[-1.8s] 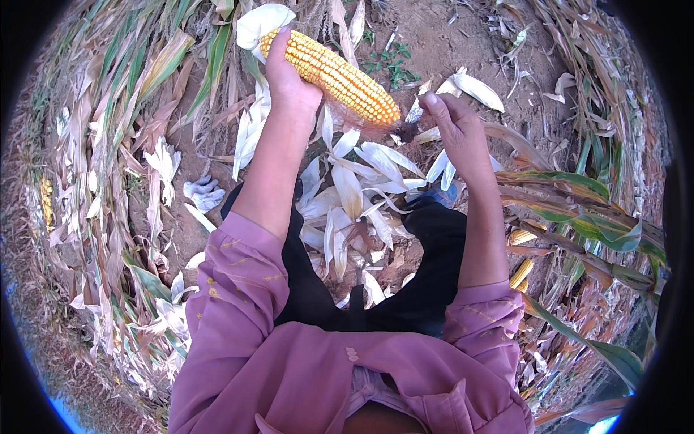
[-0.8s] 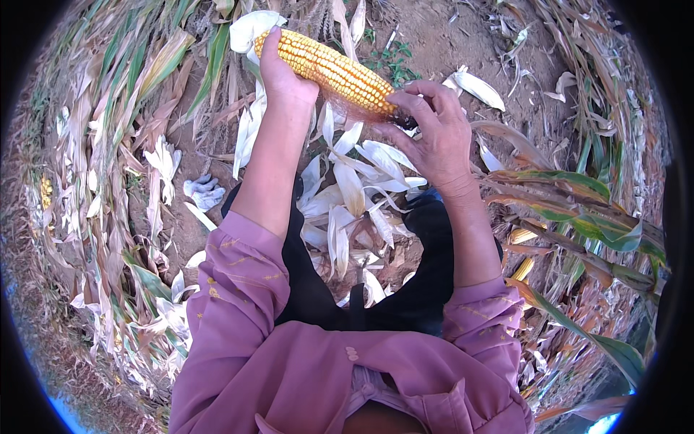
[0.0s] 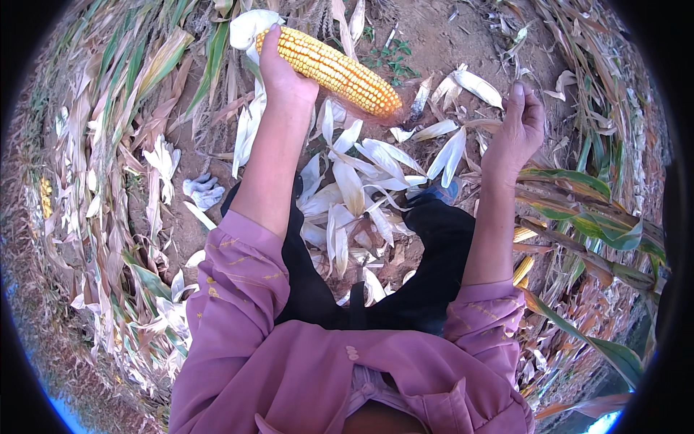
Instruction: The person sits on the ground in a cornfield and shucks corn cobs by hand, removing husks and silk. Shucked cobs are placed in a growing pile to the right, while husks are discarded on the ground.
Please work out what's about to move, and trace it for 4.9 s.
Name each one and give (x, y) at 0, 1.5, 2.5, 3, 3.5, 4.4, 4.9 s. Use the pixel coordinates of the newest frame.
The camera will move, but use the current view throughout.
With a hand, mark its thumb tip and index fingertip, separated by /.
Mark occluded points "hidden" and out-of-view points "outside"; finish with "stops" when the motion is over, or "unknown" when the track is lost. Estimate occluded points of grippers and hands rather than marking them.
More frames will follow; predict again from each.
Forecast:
yellow corn cob: (330, 71) (337, 68) (337, 65) (335, 63) (343, 64) (347, 64) (366, 70)
bunch of white corn husks: (253, 28) (253, 32) (252, 33) (252, 35) (259, 35) (262, 34) (289, 34)
tuft of brown corn silk: (386, 117) (396, 115) (394, 113) (383, 137) (373, 125) (358, 132) (345, 125)
left hand: (274, 27)/(288, 25) (271, 31)/(290, 25) (266, 32)/(290, 24) (264, 35)/(288, 27) (268, 33)/(294, 25) (271, 35)/(297, 26) (295, 35)/(325, 29)
right hand: (520, 86)/(510, 85) (413, 117)/(416, 117) (404, 122)/(412, 101) (409, 153)/(415, 152) (387, 124)/(397, 106) (370, 140)/(385, 101) (344, 126)/(351, 117)

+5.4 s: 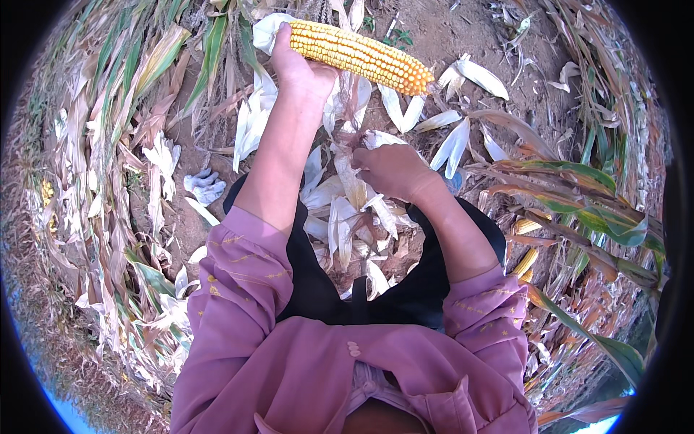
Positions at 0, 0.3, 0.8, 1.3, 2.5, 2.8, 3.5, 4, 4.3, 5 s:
yellow corn cob: (357, 55) (365, 59) (364, 61) (360, 62) (376, 97) (377, 101) (387, 132) (395, 138) (389, 138) (375, 143)
bunch of white corn husks: (269, 30) (280, 28) (281, 27) (282, 18) outside (463, 26) (488, 45) (500, 47) (463, 41) (448, 29)
tuft of brown corn silk: (351, 139) (348, 122) (338, 136) (350, 145) hidden hidden hidden hidden hidden hidden
left hand: (281, 27)/(309, 21) (289, 27)/(320, 20) (288, 29)/(319, 21) (284, 24)/(316, 17) (411, 60)/(394, 42) (430, 90)/(411, 52) (420, 75)/(431, 86) (420, 62)/(436, 88) (392, 46)/(429, 86) (389, 57)/(430, 92)
right hand: (359, 173)/(364, 164) (349, 118)/(369, 102) (344, 155)/(348, 154) (422, 72)/(403, 79) (420, 74)/(430, 51) (424, 65)/(432, 62) (424, 66)/(420, 69) (436, 64)/(445, 59) (441, 63)/(432, 87) (432, 77)/(428, 73)

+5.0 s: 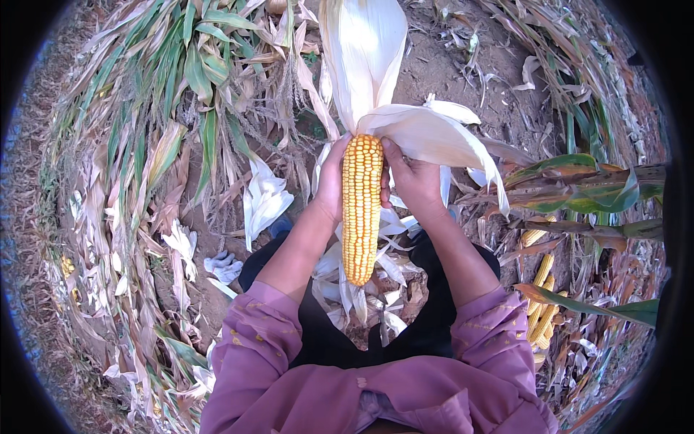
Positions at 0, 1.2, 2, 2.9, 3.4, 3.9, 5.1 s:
yellow corn cob: (361, 206) (332, 228) (316, 216) (290, 216) (545, 306) (504, 290) (504, 290)
bunch of white corn husks: (385, 92) (411, 94) (467, 100) (414, 80) (452, 98) (390, 140) (378, 168)
left hand: (345, 134)/(385, 153) (399, 227)/(396, 214) (421, 266)/(415, 251) (479, 332)/(469, 291) (594, 298)/(602, 267) (411, 191)/(386, 162) (353, 231)/(333, 186)
right hand: (381, 142)/(380, 137) (397, 161)/(383, 147) (453, 140)/(433, 146) (411, 144)/(418, 134) (442, 173)/(430, 149) (412, 214)/(379, 203) (437, 171)/(413, 164)

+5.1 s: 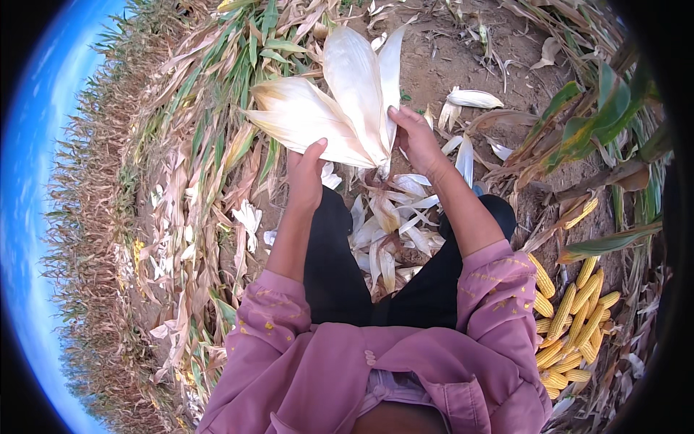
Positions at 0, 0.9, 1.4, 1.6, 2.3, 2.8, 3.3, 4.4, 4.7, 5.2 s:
bunch of white corn husks: (342, 106) (348, 111) (310, 103) (315, 106) (356, 113) (372, 118) (373, 113) (371, 115) (370, 115) (367, 103)
left hand: (321, 139)/(317, 121) (315, 135)/(311, 125) (304, 122)/(291, 116) (317, 120)/(301, 110) (308, 125)/(297, 115) (317, 127)/(301, 112) (310, 123)/(299, 112) (353, 150)/(334, 125) (352, 152)/(334, 126) (380, 152)/(340, 119)
right hand: (390, 107)/(378, 108) (392, 105)/(387, 103) (349, 143)/(360, 115) (343, 153)/(357, 117) (394, 85)/(385, 76) (432, 84)/(404, 80) (439, 84)/(406, 80) (430, 88)/(394, 96) (430, 86)/(392, 98) (378, 121)/(373, 107)

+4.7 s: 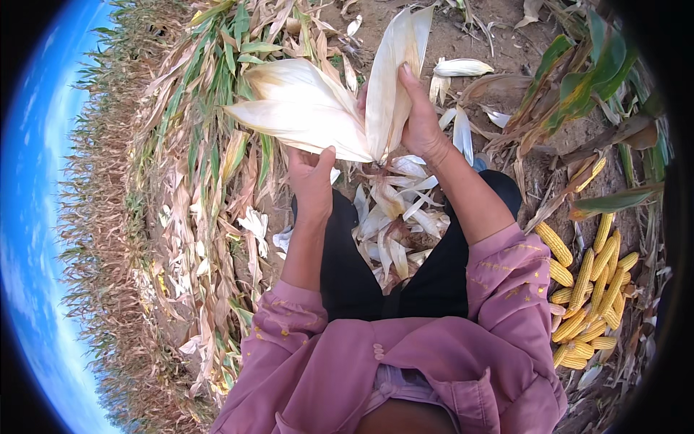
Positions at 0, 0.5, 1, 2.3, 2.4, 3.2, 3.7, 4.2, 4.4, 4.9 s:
bunch of white corn husks: (345, 106) (339, 95) (348, 102) (299, 112) (298, 109) (323, 111) (347, 167) (319, 223) (324, 226) (346, 203)
left hand: (333, 148)/(311, 124) (363, 144)/(316, 117) (335, 139)/(302, 118) (310, 135)/(309, 124) (306, 135)/(303, 123) (323, 143)/(305, 130) (333, 165)/(338, 157) (313, 189)/(320, 184) (319, 190)/(326, 187) (317, 176)/(325, 176)
right hand: (402, 64)/(364, 84) (353, 112)/(347, 97) (393, 68)/(362, 68) (348, 109)/(341, 108) (343, 122)/(336, 113) (341, 147)/(338, 123) (345, 175)/(335, 179) (306, 248)/(307, 241) (311, 253)/(311, 246) (332, 232)/(333, 242)

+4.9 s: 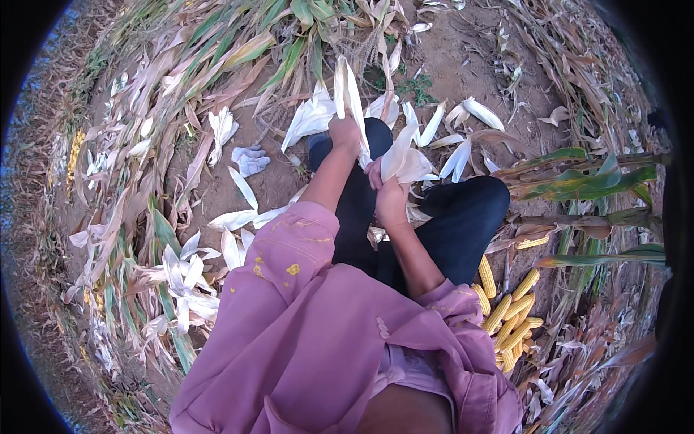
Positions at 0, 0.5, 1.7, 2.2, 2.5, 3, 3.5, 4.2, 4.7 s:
bunch of white corn husks: (380, 146) (411, 152) (426, 159) (414, 157) (427, 177) (422, 179) (419, 175) (413, 180) (405, 169)
left hand: (348, 111)/(350, 116) (385, 139)/(354, 115) (396, 182)/(394, 156) (383, 184)/(382, 163) (391, 205)/(394, 187) (394, 206)/(391, 187) (401, 202)/(397, 188) (389, 205)/(388, 187) (390, 202)/(390, 186)
right hand: (384, 159)/(376, 169) (457, 156)/(447, 153) (416, 168)/(411, 155) (446, 172)/(453, 163) (410, 185)/(414, 163) (400, 188)/(400, 180) (413, 174)/(416, 174) (399, 183)/(400, 183) (403, 175)/(400, 173)

